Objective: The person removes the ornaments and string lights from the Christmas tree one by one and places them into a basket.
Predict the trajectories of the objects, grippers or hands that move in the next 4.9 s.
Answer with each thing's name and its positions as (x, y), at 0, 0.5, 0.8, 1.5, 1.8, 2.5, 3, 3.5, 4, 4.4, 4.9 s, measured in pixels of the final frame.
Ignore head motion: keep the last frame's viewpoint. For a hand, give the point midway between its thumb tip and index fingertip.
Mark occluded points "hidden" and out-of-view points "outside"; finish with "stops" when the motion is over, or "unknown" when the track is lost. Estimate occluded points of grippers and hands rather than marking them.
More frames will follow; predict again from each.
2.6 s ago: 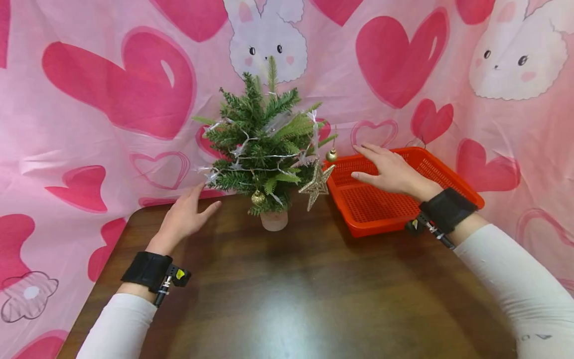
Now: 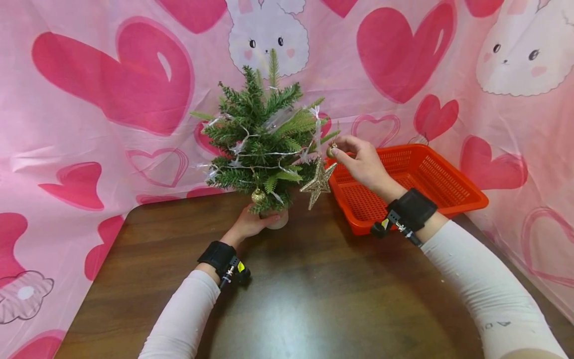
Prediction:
small gold ball ornament: (332, 152) (335, 147) (338, 144) (343, 134) (346, 129) (347, 130) (355, 129) (363, 134) (368, 144) (369, 153) (367, 167)
right hand: (332, 147) (335, 142) (339, 138) (344, 125) (348, 121) (349, 121) (357, 120) (366, 127) (371, 137) (370, 146) (369, 163)

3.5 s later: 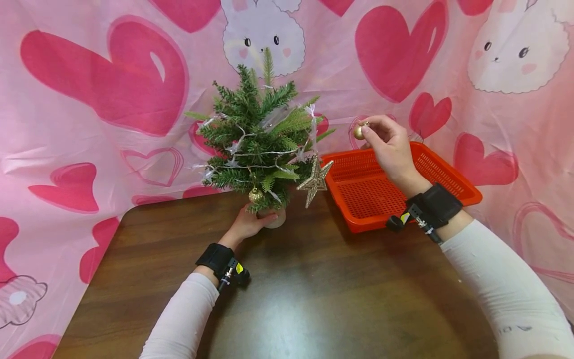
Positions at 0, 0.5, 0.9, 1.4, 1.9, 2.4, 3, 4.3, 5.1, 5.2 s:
small gold ball ornament: (359, 132) (364, 142) (364, 151) (363, 165) (357, 181) (359, 195) (357, 207) hidden hidden hidden
right hand: (362, 125) (366, 135) (366, 144) (364, 161) (359, 179) (359, 194) (357, 207) (360, 220) stops

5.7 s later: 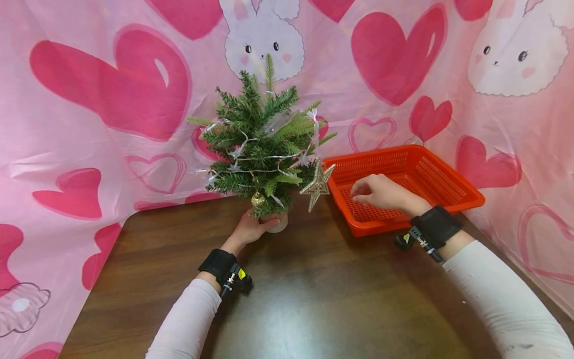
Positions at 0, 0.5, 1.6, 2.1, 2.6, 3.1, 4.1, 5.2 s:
gold star ornament with ribbon: (317, 183) (317, 183) (317, 186) (317, 185) (317, 183) (321, 180) (323, 163) (325, 146)
right hand: (353, 200) (338, 167) (316, 161) (316, 158) (317, 155) (321, 151) (326, 131) (331, 106)

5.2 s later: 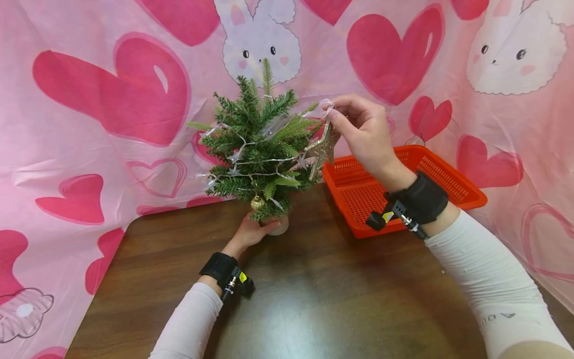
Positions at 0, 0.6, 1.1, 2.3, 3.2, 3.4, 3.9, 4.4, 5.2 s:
gold star ornament with ribbon: (324, 149) (324, 150) (334, 152) (364, 159) (373, 169) (375, 173) (381, 180) (385, 186) (386, 198)
right hand: (328, 109) (329, 108) (339, 114) (370, 125) (380, 139) (382, 143) (385, 151) (385, 161) (386, 175)

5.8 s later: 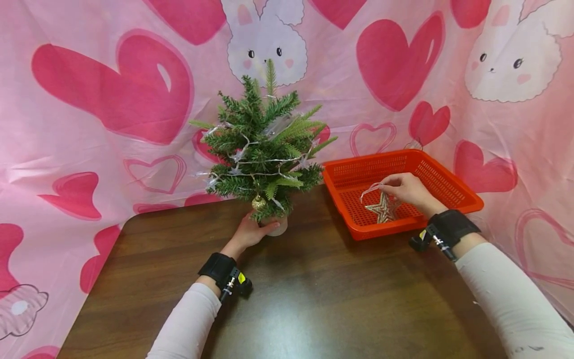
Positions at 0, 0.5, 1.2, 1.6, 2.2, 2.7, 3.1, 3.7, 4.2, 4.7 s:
gold star ornament with ribbon: (382, 208) (380, 213) (376, 213) (377, 215) (374, 217) (373, 217) (362, 236) stops
right hand: (380, 188) (379, 194) (378, 199) (377, 201) (378, 207) (378, 210) (378, 210) (367, 203) (334, 214) (286, 223)

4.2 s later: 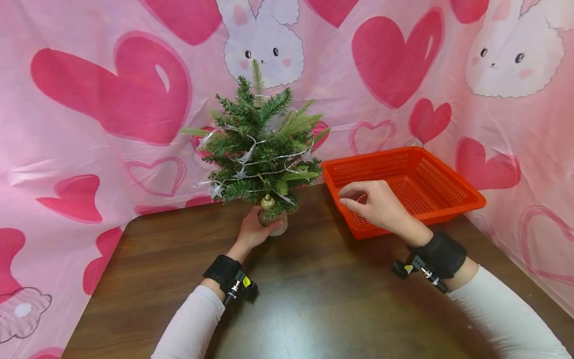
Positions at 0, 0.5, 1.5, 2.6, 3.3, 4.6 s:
right hand: (341, 201) (302, 216) (264, 216) (260, 202) (259, 197) (257, 193)

